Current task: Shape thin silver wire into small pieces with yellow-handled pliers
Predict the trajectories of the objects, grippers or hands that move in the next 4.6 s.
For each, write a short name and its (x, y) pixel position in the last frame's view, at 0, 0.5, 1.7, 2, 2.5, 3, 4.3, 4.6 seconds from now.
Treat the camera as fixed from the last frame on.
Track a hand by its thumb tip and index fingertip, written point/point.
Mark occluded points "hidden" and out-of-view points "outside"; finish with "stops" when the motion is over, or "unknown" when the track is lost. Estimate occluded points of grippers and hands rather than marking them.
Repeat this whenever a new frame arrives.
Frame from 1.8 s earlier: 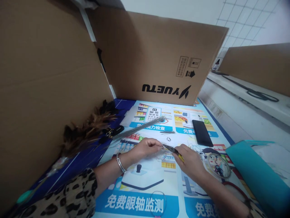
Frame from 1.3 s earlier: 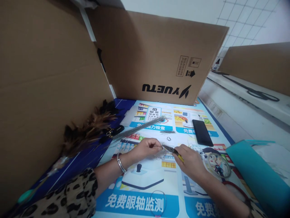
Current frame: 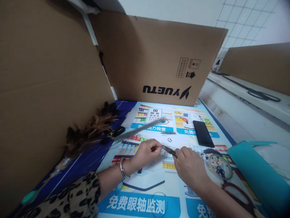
yellow-handled pliers: (172, 152) (172, 153) (172, 153) (172, 153) (178, 150) (175, 153) (178, 151) (177, 151)

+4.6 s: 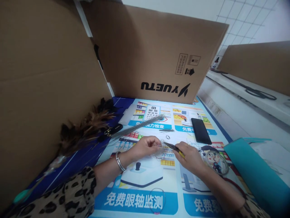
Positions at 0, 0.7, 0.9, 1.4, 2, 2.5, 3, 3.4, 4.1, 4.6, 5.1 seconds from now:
left hand: (161, 148)/(160, 147) (161, 149)/(160, 148) (161, 149)/(159, 148) (160, 148)/(158, 149) (160, 146)/(160, 146) (160, 143)/(160, 146) (160, 144)/(161, 146) (159, 140)/(158, 144) (158, 141)/(159, 144) (158, 143)/(160, 145) (158, 144)/(160, 146)

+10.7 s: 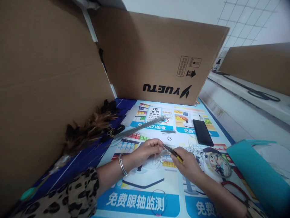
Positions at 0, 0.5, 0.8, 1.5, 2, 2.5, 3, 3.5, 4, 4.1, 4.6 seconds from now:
right hand: (173, 156)/(172, 154) (173, 156)/(172, 154) (173, 155)/(172, 154) (174, 156)/(174, 153) (176, 154)/(177, 151) (176, 155)/(179, 154) stops

